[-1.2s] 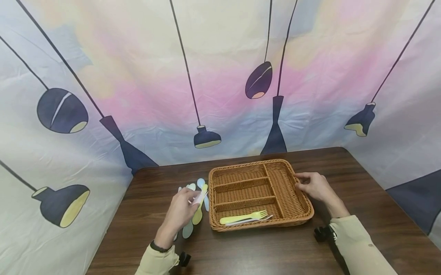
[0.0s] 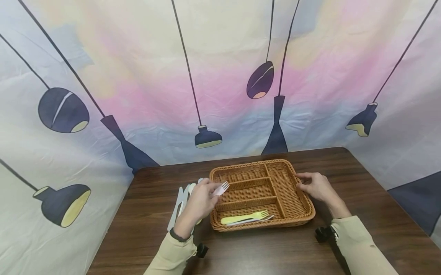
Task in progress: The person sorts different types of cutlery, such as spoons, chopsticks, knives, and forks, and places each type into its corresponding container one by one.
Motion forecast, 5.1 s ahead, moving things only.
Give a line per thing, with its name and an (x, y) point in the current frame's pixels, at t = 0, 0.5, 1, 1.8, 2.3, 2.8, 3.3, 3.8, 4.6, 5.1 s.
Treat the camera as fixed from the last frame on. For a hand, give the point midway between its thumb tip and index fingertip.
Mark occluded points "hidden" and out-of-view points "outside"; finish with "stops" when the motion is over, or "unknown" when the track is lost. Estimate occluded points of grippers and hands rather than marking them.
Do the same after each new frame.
pink plastic fork: (217, 192) (228, 192) (235, 195) (245, 198) (255, 208) (245, 212) stops
left hand: (215, 190) (225, 191) (232, 193) (244, 197) (252, 199) (251, 200) (249, 200) (241, 198) (219, 192) (207, 189)

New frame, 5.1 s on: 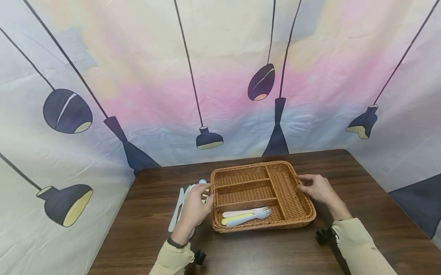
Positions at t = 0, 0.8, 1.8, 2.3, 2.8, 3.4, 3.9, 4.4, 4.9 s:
yellow plastic spoon: hidden (205, 195) (205, 196) (204, 198) (204, 198) (205, 199) (203, 200) (198, 198) (196, 195)
left hand: (208, 190) (203, 192) (201, 196) (200, 197) (200, 199) (199, 200) (197, 202) (191, 200) (190, 196)

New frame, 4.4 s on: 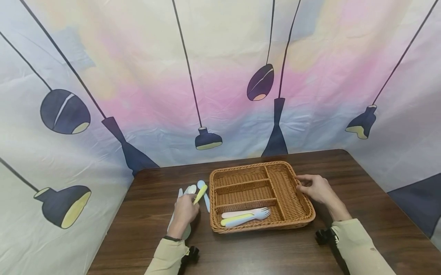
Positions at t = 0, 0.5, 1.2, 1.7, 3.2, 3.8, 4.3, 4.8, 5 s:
yellow plastic spoon: (197, 199) (195, 195) (202, 187) (208, 182) (221, 180) (224, 179) (228, 177) (233, 177) (236, 176)
left hand: (190, 201) (189, 196) (196, 188) (202, 183) (214, 182) (217, 180) (220, 179) (225, 178) (229, 178)

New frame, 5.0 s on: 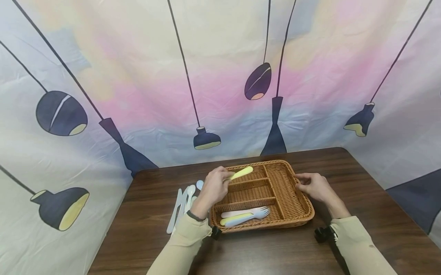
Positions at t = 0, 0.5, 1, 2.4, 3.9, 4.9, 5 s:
yellow plastic spoon: (235, 176) (240, 179) (244, 198) stops
light blue plastic spoon: (200, 185) (200, 185) (200, 185) (200, 185) (200, 185) (202, 196) (202, 196)
left hand: (228, 178) (233, 180) (236, 183) (229, 183) (207, 183) (199, 190) (199, 190)

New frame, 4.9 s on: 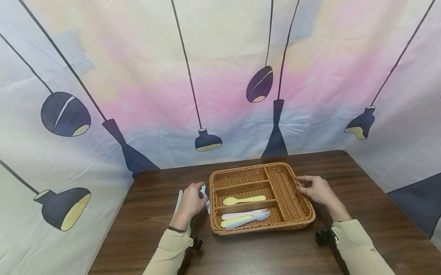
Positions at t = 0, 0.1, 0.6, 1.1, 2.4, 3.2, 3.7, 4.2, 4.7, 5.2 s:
light blue plastic spoon: (205, 196) (204, 196) (203, 195) (205, 195) (204, 193) (197, 185) (200, 178) (208, 176) (215, 174) (221, 172)
left hand: (200, 191) (200, 192) (202, 193) (203, 196) (195, 203) (188, 189) (191, 183) (199, 180) (206, 178) (210, 176)

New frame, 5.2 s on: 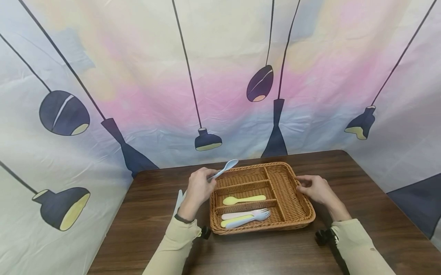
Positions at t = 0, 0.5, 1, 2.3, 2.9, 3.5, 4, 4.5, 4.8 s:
light blue plastic spoon: (221, 172) (227, 173) (232, 174) (241, 181) (250, 196) stops
left hand: (210, 176) (217, 176) (220, 177) (229, 182) (226, 184) (221, 183) (215, 184) (208, 185) (203, 186)

